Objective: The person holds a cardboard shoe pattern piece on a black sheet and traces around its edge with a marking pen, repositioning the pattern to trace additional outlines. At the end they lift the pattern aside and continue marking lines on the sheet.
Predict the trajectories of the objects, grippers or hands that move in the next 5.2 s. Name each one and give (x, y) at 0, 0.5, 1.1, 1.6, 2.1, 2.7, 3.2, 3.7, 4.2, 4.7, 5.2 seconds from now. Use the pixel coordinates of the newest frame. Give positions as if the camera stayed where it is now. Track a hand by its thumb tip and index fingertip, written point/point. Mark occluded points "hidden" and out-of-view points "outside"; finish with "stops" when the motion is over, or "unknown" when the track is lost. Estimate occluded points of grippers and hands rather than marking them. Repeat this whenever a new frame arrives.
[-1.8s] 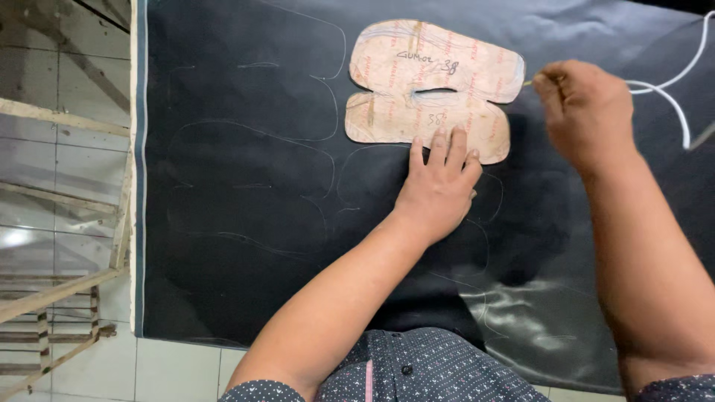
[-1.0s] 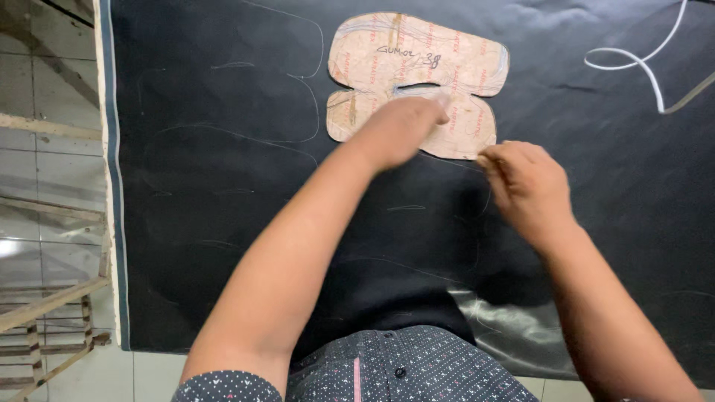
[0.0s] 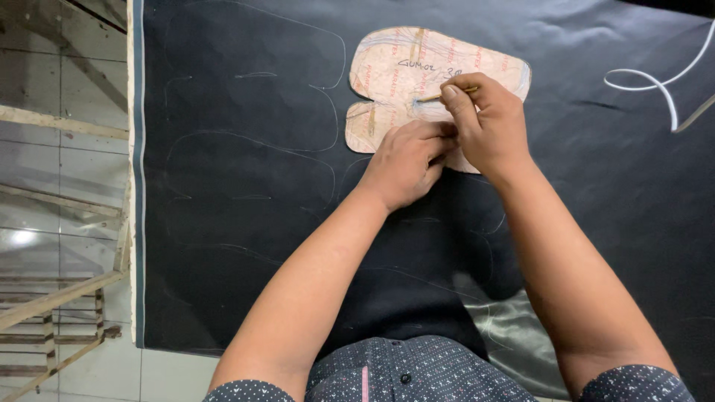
cardboard shoe pattern: (436, 97) (431, 91) (433, 83) (474, 132) (622, 301) (678, 307) (679, 312) (669, 319) (675, 323) (677, 323) (651, 298)
thin gold marking pen: (445, 96) (456, 91) (508, 88) (536, 184) (652, 278) outside outside outside outside stops
left hand: (442, 160)/(456, 143) (439, 156)/(452, 138) (443, 144)/(454, 129) (469, 190)/(480, 162) (465, 372)/(476, 338) (519, 363)/(510, 345) (578, 354)/(580, 326) (571, 365)/(571, 336) (575, 370)/(578, 343) (576, 368)/(579, 345) unknown
right hand: (448, 91)/(447, 88) (459, 89)/(463, 86) (496, 85)/(498, 86) (516, 189)/(530, 198) (656, 385)/(664, 376) outside outside outside outside outside outside

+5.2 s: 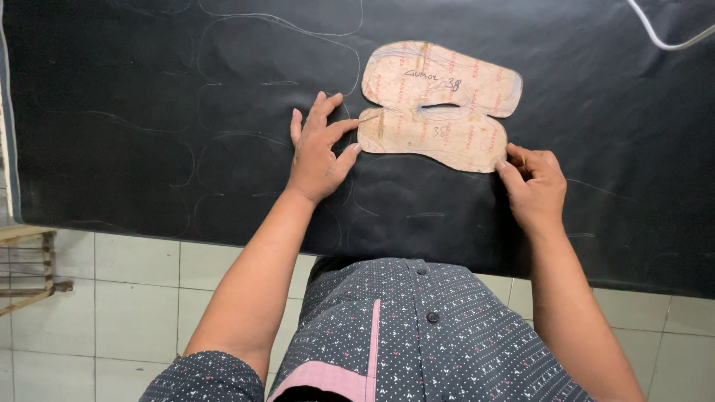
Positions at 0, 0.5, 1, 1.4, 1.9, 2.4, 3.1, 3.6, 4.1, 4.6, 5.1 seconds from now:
cardboard shoe pattern: (439, 106) (439, 104) (440, 103) (442, 99) (448, 101) (454, 103) (468, 93) (446, 103) stops
thin gold marking pen: (523, 162) (523, 160) (513, 148) (457, 144) (386, 138) (381, 112) (387, 52) (515, 55) (501, 109) (505, 163) (431, 149)
right hand: (502, 164)/(510, 148) (501, 163)/(510, 146) (500, 150)/(504, 141) (438, 143)/(438, 140) (391, 147)/(385, 139) (378, 113)/(381, 108) (385, 51)/(387, 48) (517, 54)/(522, 53) (495, 109)/(502, 105) (499, 165)/(502, 162) (436, 153)/(435, 150)

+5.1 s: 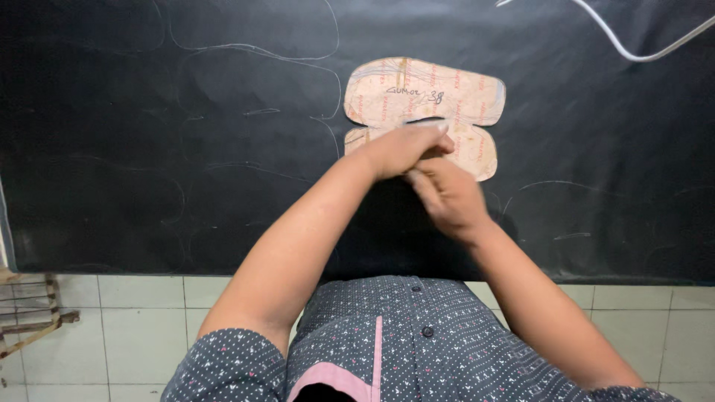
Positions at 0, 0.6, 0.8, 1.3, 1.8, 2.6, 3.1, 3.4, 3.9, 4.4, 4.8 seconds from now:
cardboard shoe pattern: (423, 118) (423, 121) (422, 120) (417, 117) (420, 123) (440, 6) (436, 13) (433, 10) stops
thin gold marking pen: (416, 171) (434, 122) (435, 123) (420, 120) (495, 127) (535, 50) (533, 61) (530, 65) stops
left hand: (442, 129)/(450, 150) (434, 185)/(437, 171) (434, 187)/(440, 168) (426, 191)/(438, 165) (430, 187)/(442, 164) (361, 70)/(348, 32) (356, 69)/(348, 49) stops
right hand: (420, 175)/(420, 171) (436, 123)/(431, 116) (441, 124)/(441, 119) (427, 128)/(425, 121) (502, 127)/(495, 126) (506, 50)/(510, 52) (506, 70)/(512, 56) (502, 75)/(511, 51) (498, 80)/(510, 49) (501, 78)/(512, 46) (502, 75)/(512, 46)

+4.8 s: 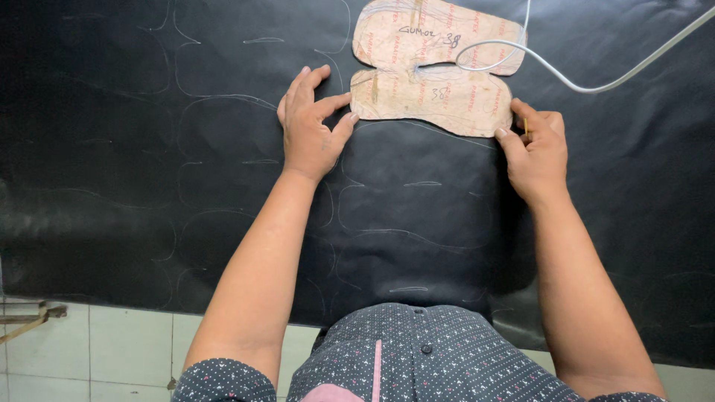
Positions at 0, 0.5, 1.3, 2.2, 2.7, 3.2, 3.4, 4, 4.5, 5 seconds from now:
cardboard shoe pattern: (436, 66) (436, 67) (438, 67) (446, 67) (454, 65) (459, 65) (462, 64) (446, 68) stops
thin gold marking pen: (526, 128) (527, 129) (506, 120) (403, 107) (368, 64) (376, 63) (381, 57) (372, 7) (485, 2) (546, 59)
left hand: (354, 120)/(349, 99) (355, 118)/(349, 99) (457, 153)/(460, 116) (474, 163)/(483, 124) (477, 160)/(487, 122) (478, 164)/(489, 130) (476, 164)/(488, 126) (473, 159)/(475, 128) (478, 170)/(475, 124) (474, 171)/(470, 125)
right hand: (501, 133)/(514, 106) (500, 135)/(512, 107) (495, 128)/(504, 109) (396, 110)/(402, 106) (359, 69)/(363, 64) (370, 65)/(373, 61) (377, 60)/(380, 55) (372, 4)/(376, 4) outside/(495, 2) (545, 58)/(545, 63)

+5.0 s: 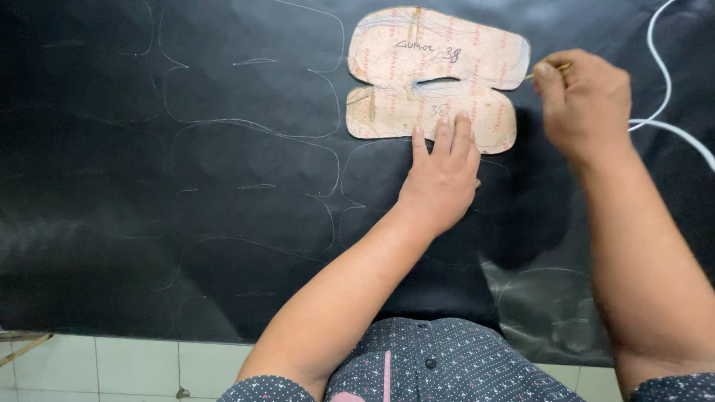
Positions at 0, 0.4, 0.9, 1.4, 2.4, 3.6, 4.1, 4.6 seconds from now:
thin gold marking pen: (545, 71) (513, 84) (528, 150) (426, 131) (489, 72) outside (551, 36) (509, 86)
left hand: (474, 186)/(469, 139) (472, 185)/(468, 140) (470, 156)/(460, 136) (440, 63)/(457, 105) (451, 141)/(460, 128) (447, 146)/(462, 128) (445, 146)/(458, 130) (442, 145)/(455, 130)
right hand: (545, 71)/(544, 75) (515, 82)/(516, 85) (523, 151)/(527, 147) (422, 136)/(420, 129) (482, 67)/(484, 69) (410, 2)/(409, 3) (553, 40)/(552, 40) (513, 86)/(516, 87)

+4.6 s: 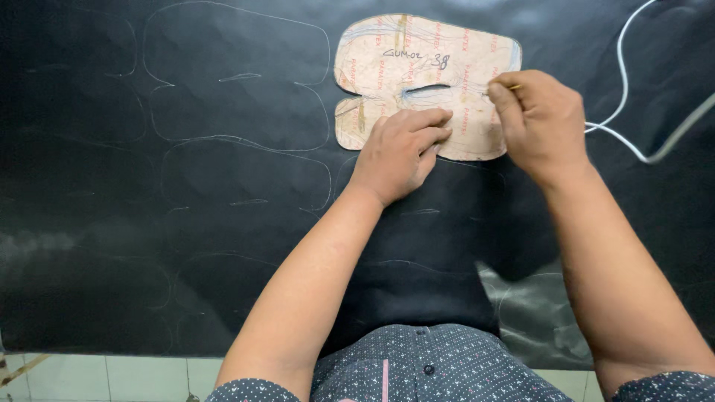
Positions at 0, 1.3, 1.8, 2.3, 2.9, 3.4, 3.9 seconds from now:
cardboard shoe pattern: (426, 87) (584, 239) (578, 195) (540, 177) (551, 193) stops
thin gold marking pen: (498, 89) (651, 318) (688, 265) (644, 230) (634, 246) stops
left hand: (433, 150)/(445, 135) (382, 300)/(384, 279) (417, 295)/(410, 278) (471, 243)/(462, 214) (471, 243)/(466, 218) stops
right hand: (502, 89)/(505, 90) (627, 305)/(633, 304) (644, 258)/(650, 249) (605, 231)/(616, 221) (607, 244)/(617, 227) stops

